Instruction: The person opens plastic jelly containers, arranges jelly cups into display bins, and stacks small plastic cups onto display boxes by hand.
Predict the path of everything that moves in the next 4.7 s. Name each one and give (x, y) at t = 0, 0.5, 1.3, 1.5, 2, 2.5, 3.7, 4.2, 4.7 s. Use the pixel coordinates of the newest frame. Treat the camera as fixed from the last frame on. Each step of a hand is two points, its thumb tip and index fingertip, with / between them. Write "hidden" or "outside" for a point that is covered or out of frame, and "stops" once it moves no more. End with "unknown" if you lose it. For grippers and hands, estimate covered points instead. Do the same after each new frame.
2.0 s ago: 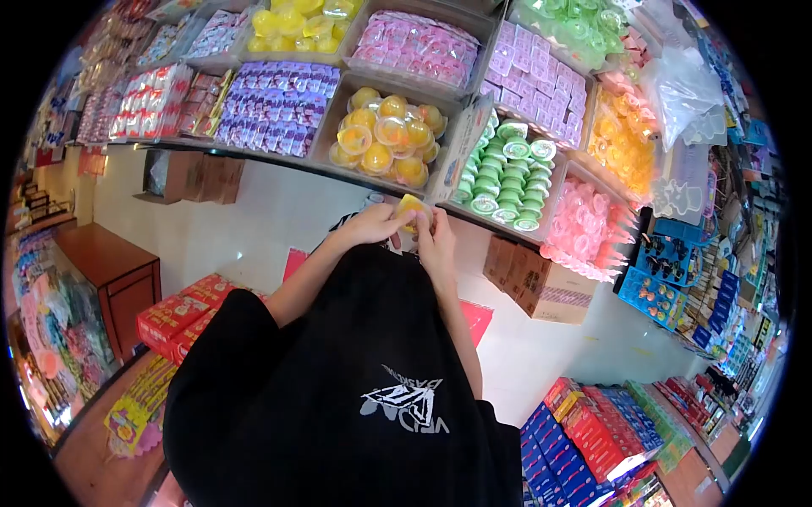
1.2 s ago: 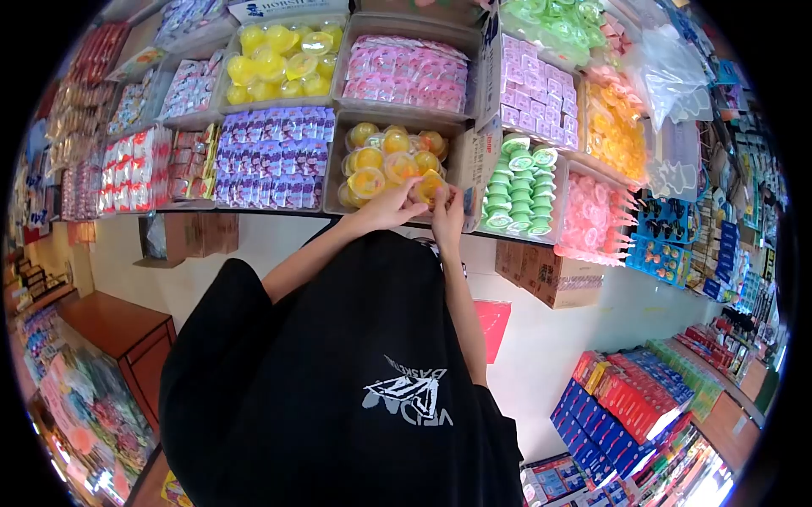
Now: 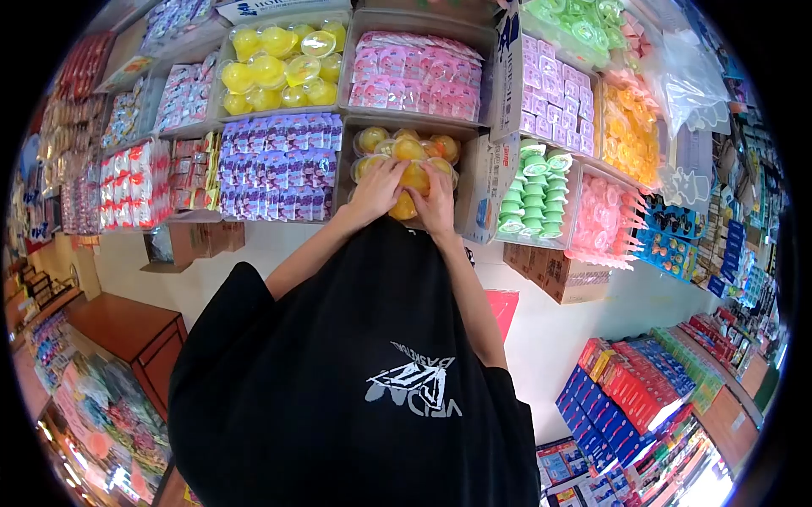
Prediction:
left hand: (401, 187)/(407, 160) (407, 193)/(411, 160) (405, 189)/(404, 156) (407, 190)/(406, 157) (435, 222)/(441, 178) (468, 367)/(496, 343) (469, 456)/(485, 452) (502, 458)/(511, 455) (532, 450)/(533, 446)
right hand: (409, 189)/(425, 164) (419, 196)/(432, 184) (409, 196)/(424, 176) (409, 196)/(423, 176) (435, 247)/(446, 226) (446, 333)/(450, 315) (477, 434)/(480, 434) (508, 444)/(515, 443) (529, 451)/(532, 449)

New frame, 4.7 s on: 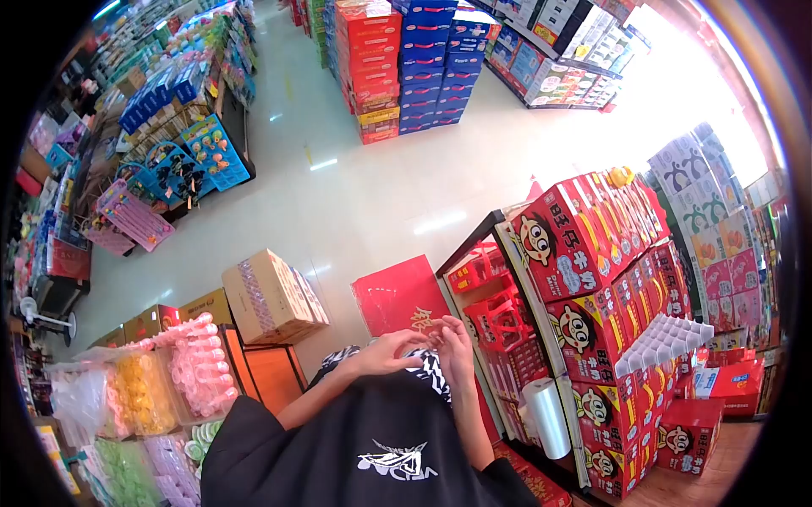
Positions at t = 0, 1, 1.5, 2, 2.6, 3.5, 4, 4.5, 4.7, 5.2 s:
orange jelly cup: (617, 177) (617, 177) (619, 179) (633, 183) (644, 194) (645, 189) (649, 188) (596, 207) (554, 245) (509, 291)
left hand: (422, 364)/(427, 340) (621, 200)/(612, 199) (624, 188)/(621, 167) (638, 193)/(637, 174) (651, 205)/(649, 181) (648, 191)/(646, 176) (651, 192)/(652, 177) (599, 216)/(588, 182) (557, 260)/(545, 222) (524, 305)/(510, 269)
right hand: (445, 326)/(444, 314) (625, 210)/(628, 205) (620, 195)/(634, 187) (632, 194)/(645, 187) (639, 197)/(655, 190) (642, 194)/(655, 190) (644, 195)/(658, 192) (606, 211)/(606, 192) (577, 261)/(566, 224) (525, 295)/(509, 259)

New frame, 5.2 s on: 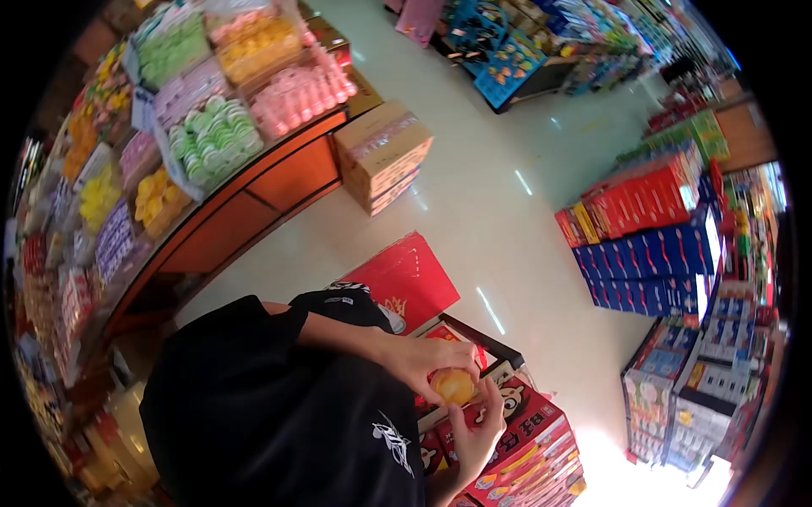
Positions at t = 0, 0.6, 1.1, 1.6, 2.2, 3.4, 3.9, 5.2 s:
orange jelly cup: (453, 385) (319, 336) (255, 308) (188, 227) (153, 206) (152, 196) (159, 189) (156, 189)
left hand: (441, 405)/(480, 380) (321, 359)/(339, 317) (263, 329)/(265, 287) (194, 245)/(190, 217) (161, 216)/(155, 203) (155, 198)/(148, 192) (163, 200)/(151, 194) (162, 201)/(152, 194)
right hand: (451, 403)/(488, 377) (324, 352)/(371, 311) (271, 321)/(288, 291) (196, 231)/(206, 212) (153, 212)/(159, 199) (154, 193)/(161, 195) (164, 185)/(170, 187) (163, 188)/(165, 185)

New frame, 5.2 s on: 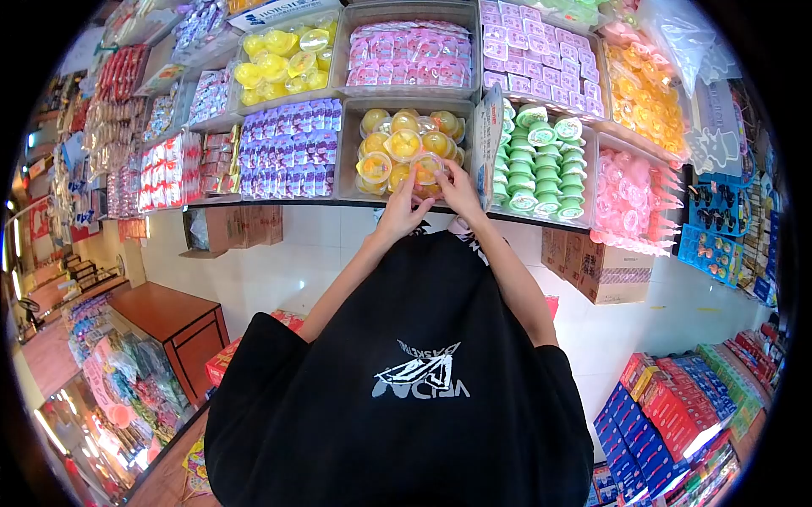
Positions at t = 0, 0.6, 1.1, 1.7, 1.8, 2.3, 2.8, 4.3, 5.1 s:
left hand: (432, 202)/(413, 167) (432, 204)/(415, 166) (436, 224)/(433, 194) (469, 264)/(478, 257) (475, 282)/(483, 277) (444, 350)/(452, 346) (452, 357)/(458, 350) outside outside
right hand: (435, 171)/(436, 161) (433, 175)/(439, 160) (439, 222)/(441, 208) (467, 271)/(465, 257) (471, 288)/(471, 272) (442, 355)/(443, 348) (453, 375)/(458, 366) outside outside

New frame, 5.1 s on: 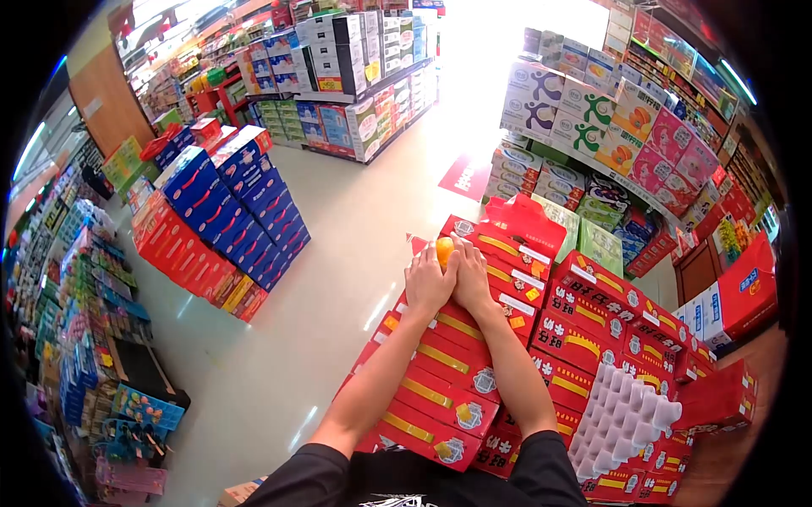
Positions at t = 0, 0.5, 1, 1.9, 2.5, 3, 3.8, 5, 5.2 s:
yellow-orange jelly cup: (445, 251) (462, 268) (460, 264) (454, 272) (409, 347) (358, 427) outside outside outside
left hand: (456, 258)/(432, 241) (459, 260)/(451, 253) (459, 261)/(455, 243) (459, 270)/(448, 244) (405, 340)/(411, 317) (388, 444)/(364, 397) outside/(318, 491) outside outside
right hand: (444, 266)/(454, 235) (460, 272)/(464, 248) (452, 272)/(469, 231) (476, 262)/(478, 247) (436, 365)/(419, 306) (400, 429)/(361, 389) outside/(318, 485) outside outside

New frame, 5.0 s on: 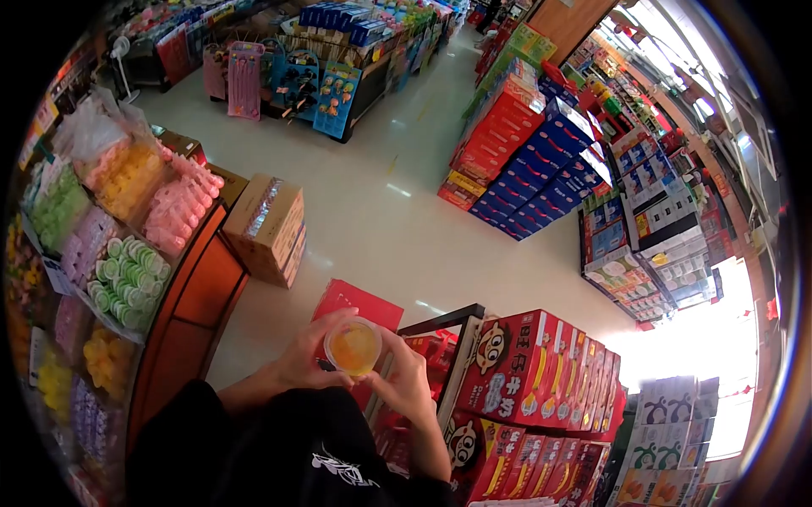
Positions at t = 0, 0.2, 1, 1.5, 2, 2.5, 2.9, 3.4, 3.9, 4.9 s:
yellow-orange jelly cup: (354, 347) (346, 367) (238, 366) (128, 388) (95, 405) (92, 421) (90, 422) (85, 390) (75, 350) (78, 341)
left hand: (355, 388)/(353, 314) (344, 404)/(348, 330) (247, 398)/(229, 339) (135, 413)/(124, 367) (100, 424)/(90, 391) (100, 437)/(85, 410) (96, 435)/(82, 415) (89, 402)/(78, 386) (75, 357)/(70, 347) (78, 347)/(81, 350)
right hand: (356, 374)/(375, 325) (340, 394)/(364, 341) (236, 394)/(247, 340) (124, 407)/(137, 367) (96, 420)/(99, 389) (96, 430)/(90, 405) (94, 428)/(91, 408) (88, 393)/(86, 377) (78, 351)/(78, 338) (79, 341)/(75, 334)

